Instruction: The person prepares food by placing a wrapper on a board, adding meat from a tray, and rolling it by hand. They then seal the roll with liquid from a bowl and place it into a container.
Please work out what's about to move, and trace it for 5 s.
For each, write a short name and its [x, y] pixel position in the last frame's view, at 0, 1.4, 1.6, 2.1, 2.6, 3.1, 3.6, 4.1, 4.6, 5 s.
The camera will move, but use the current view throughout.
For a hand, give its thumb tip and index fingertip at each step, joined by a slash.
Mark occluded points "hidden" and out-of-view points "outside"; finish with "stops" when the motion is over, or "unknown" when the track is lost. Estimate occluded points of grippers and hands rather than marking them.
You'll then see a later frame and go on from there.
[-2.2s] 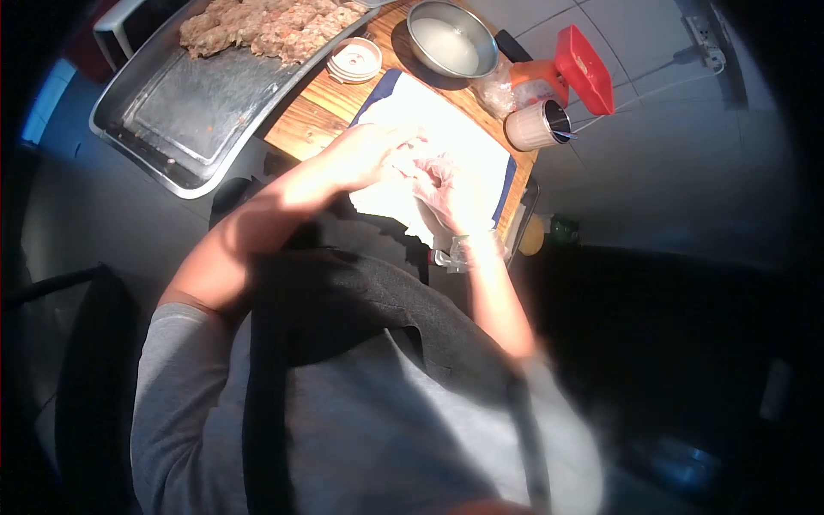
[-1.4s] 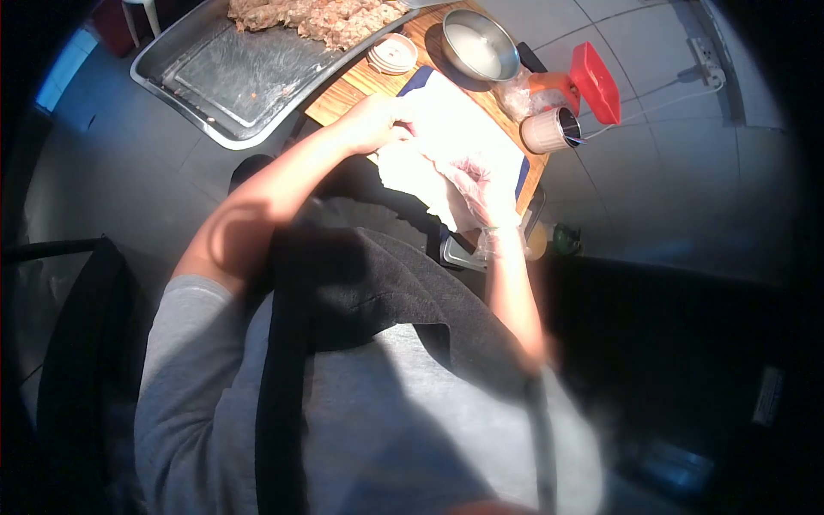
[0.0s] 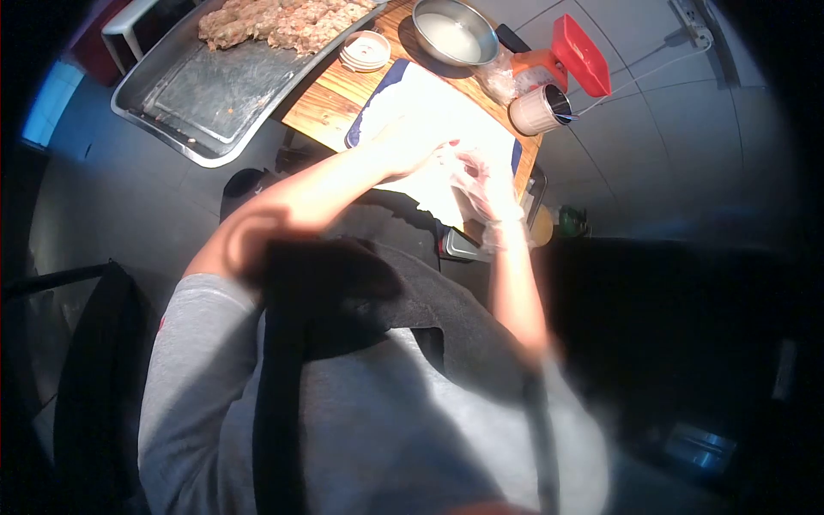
white spring roll wrapper with meat filling: [431, 160] [444, 173] [440, 171] [439, 143] [427, 135] [428, 142] [439, 145] stops
left hand: [448, 157]/[453, 141] [396, 140]/[415, 115] [396, 163]/[421, 119] [416, 102]/[419, 88] [426, 92]/[437, 99] [425, 91]/[440, 99] [444, 110]/[467, 113] stops
right hand: [450, 173]/[454, 154] [478, 218]/[497, 188] [454, 221]/[465, 204] [486, 148]/[496, 141] [431, 154]/[442, 137] [397, 141]/[407, 129] [458, 171]/[468, 152] [452, 169]/[459, 154] [435, 161]/[440, 142] [449, 168]/[453, 149]

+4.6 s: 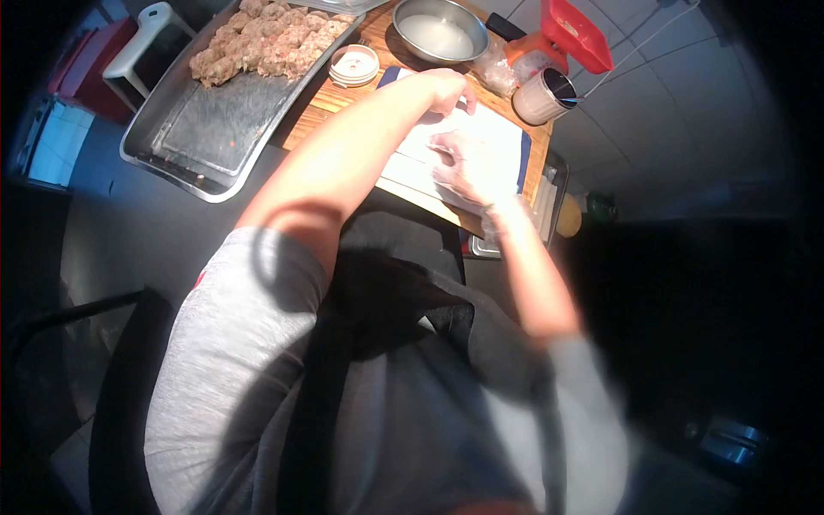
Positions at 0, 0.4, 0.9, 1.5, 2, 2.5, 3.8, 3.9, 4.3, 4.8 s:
white spring roll wrapper with meat filling: [431, 151] [437, 152] [440, 153] [438, 171] [436, 170] [420, 173] [428, 142] [430, 142] [435, 144] [427, 137]
left hand: [442, 116]/[468, 111] [441, 115]/[469, 110] [437, 140]/[457, 114] [431, 155]/[432, 137] [399, 158]/[403, 146] [383, 171]/[385, 152] [431, 162]/[432, 140] [427, 165]/[430, 141] stops
right hand: [437, 166]/[440, 146] [453, 171]/[454, 151] [475, 191]/[478, 160] [466, 183]/[473, 162] [479, 190]/[479, 177] [453, 193]/[453, 182] [458, 111]/[453, 101] [451, 60]/[451, 45] outside [447, 133]/[439, 113]

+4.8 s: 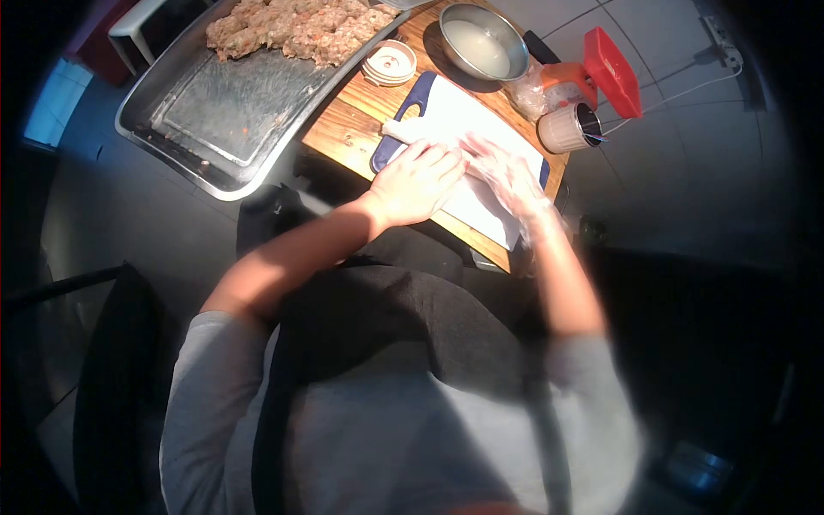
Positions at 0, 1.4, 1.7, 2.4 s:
white spring roll wrapper with meat filling: [461, 157] [470, 167] [468, 180] [453, 143]
left hand: [450, 188]/[461, 160] [442, 164]/[447, 156] [440, 178]/[444, 167] [421, 129]/[417, 110]
right hand: [485, 158]/[474, 133] [504, 194]/[502, 177] [508, 210]/[513, 190] [491, 151]/[485, 146]

